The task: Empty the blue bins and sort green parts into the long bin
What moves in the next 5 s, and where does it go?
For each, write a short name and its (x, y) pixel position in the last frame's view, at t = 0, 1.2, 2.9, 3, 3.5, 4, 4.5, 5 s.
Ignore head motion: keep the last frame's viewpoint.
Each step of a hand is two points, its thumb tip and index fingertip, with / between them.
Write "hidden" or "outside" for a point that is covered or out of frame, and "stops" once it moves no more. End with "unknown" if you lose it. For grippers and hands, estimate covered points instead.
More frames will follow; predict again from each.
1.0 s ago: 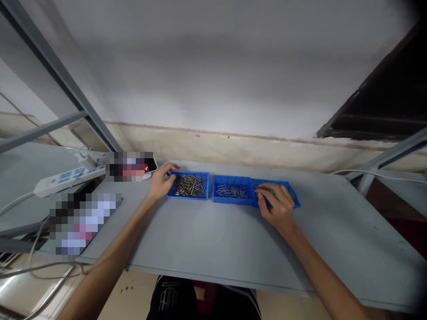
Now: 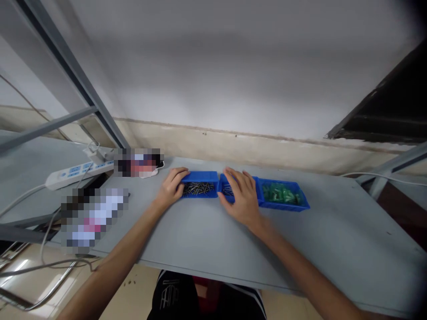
blue plastic bin: (199, 184) (196, 189) (326, 250) stops
blue plastic bin: (235, 189) (235, 189) (235, 189) (235, 189) (235, 189) (238, 189) (236, 179) (227, 179)
bunch of dark screws: (198, 188) (206, 211) (206, 211) (206, 211) (210, 211) (205, 212) (206, 213) (202, 213)
bunch of silver screws: (227, 189) (227, 189) (227, 189) (227, 189) (227, 189) (236, 191) (233, 184) (225, 183)
left hand: (181, 182)/(191, 174) (184, 212)/(178, 192) (203, 206)/(202, 192) (205, 209)/(203, 194) (219, 220)/(212, 193) (221, 226)/(216, 202) (215, 215)/(215, 200) (214, 175)/(213, 170)
right hand: (222, 191)/(223, 171) (216, 195)/(211, 175) unknown

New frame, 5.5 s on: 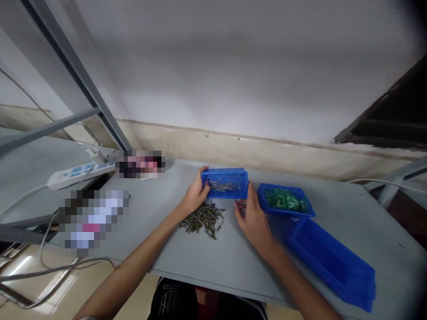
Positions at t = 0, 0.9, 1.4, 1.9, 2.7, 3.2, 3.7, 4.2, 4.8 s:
blue plastic bin: (225, 183) (225, 189) (223, 193) (237, 179) (229, 177) stops
blue plastic bin: (286, 200) (286, 200) (286, 200) (286, 200) (286, 200) (286, 200) (286, 200) (251, 196) (233, 196)
bunch of silver screws: (224, 186) (222, 199) (222, 208) stops
bunch of green packets: (285, 200) (285, 200) (285, 200) (285, 200) (285, 200) (285, 200) (288, 199) (253, 195) (231, 191)
left hand: (209, 183)/(208, 168) (207, 189)/(211, 179) (206, 193)/(213, 181) (211, 183)/(214, 186) (205, 189)/(208, 169) (209, 188)/(212, 174) (207, 178)/(209, 177) (224, 194)/(228, 185) (206, 178)/(221, 185)
right hand: (237, 202)/(248, 181) (241, 201)/(242, 194) (241, 206)/(239, 196) (245, 194)/(252, 191) (244, 182)/(244, 170) (247, 178)/(249, 172) (261, 206)/(260, 191) (237, 214)/(224, 200) (254, 210)/(281, 182)

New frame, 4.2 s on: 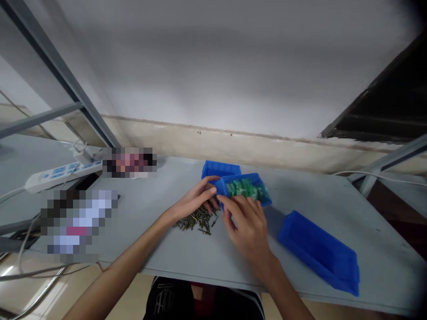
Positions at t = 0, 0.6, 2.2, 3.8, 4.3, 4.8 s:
blue plastic bin: (244, 190) (223, 193) (232, 212) (267, 189) (264, 188) (261, 188)
bunch of green packets: (246, 189) (223, 187) (211, 236) (224, 219) (221, 221) (217, 217)
left hand: (217, 190)/(221, 181) (199, 175)/(213, 181) (209, 181)/(219, 189) (233, 270)/(243, 255) (231, 267)/(242, 251) (231, 263)/(243, 247)
right hand: (230, 209)/(217, 196) (246, 204)/(272, 175) (251, 202)/(254, 228) (277, 202)/(276, 201) (254, 196)/(253, 178) (230, 190)/(231, 188)

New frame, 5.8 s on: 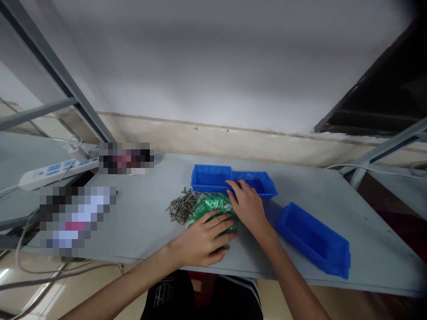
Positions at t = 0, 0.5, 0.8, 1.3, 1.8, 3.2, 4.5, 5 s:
blue plastic bin: (211, 179) (213, 178) (213, 178) (212, 178) (210, 179) (202, 178) stops
blue plastic bin: (254, 184) (260, 184) (256, 182) (255, 181) (254, 183) (244, 180) stops
right hand: (231, 191)/(227, 183) (241, 189)/(240, 172) (237, 190)/(233, 168) (229, 189)/(226, 187) (229, 191)/(225, 189) (220, 188)/(217, 186) (230, 189)/(230, 169) (222, 189)/(218, 188)

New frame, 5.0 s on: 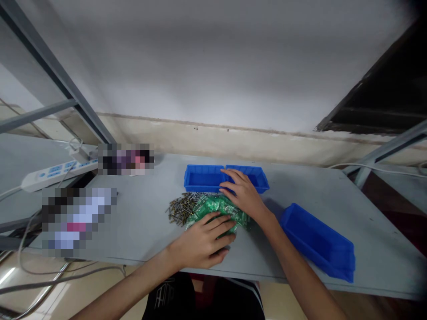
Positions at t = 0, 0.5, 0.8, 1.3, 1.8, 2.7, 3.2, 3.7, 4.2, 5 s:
blue plastic bin: (318, 241) (318, 241) (318, 241) (318, 241) (318, 241) (318, 241) (315, 228) (314, 244) (300, 239) (278, 229)
bunch of dark screws: (180, 209) (180, 209) (180, 209) (180, 209) (180, 209) (180, 209) (180, 209) (180, 209) (180, 209) (189, 205)
left hand: (228, 251)/(237, 239) (228, 251)/(237, 238) (229, 251)/(236, 238) (229, 250)/(237, 239) (229, 250)/(237, 238) (231, 261)/(238, 242) (230, 260)/(239, 247) (209, 250)/(223, 243) (164, 222)/(171, 213) (203, 211)/(201, 207)
right hand: (222, 189)/(218, 188) (222, 191)/(218, 189) (221, 191)/(219, 189) (221, 190)/(216, 190) (227, 190)/(228, 175) (271, 206)/(272, 190) (290, 227)/(292, 222) (284, 241)/(280, 230) (280, 247)/(283, 234) (266, 242)/(262, 224)

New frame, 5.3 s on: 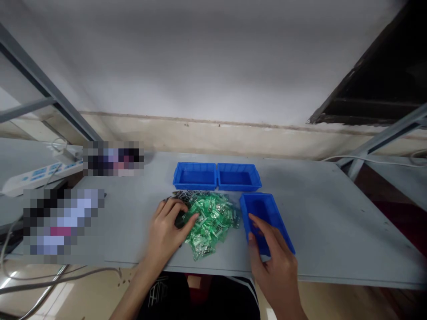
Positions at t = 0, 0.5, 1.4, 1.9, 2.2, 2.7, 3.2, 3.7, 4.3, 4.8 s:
small green parts packet: hidden (201, 256) (200, 240) (239, 234) (261, 228) stops
small green parts packet: hidden hidden hidden (204, 256) (204, 256) (203, 254) (200, 240) (231, 237) (260, 237) (260, 237)
left hand: (194, 213)/(188, 214) (181, 209)/(177, 215) (189, 230)/(185, 249) (191, 231)/(194, 243) (169, 221)/(174, 230) (202, 247)/(196, 241) (194, 232)/(188, 239) (196, 233)/(198, 237) (186, 227)/(187, 229) (175, 227)/(175, 233)
right hand: (254, 237)/(252, 217) (209, 270)/(198, 258) (209, 239)/(205, 233) (247, 235)/(246, 229) (303, 237)/(300, 224) (276, 235)/(268, 224) (254, 239)/(250, 225) (239, 239)/(241, 242) (290, 242)/(288, 230) (201, 247)/(197, 233)

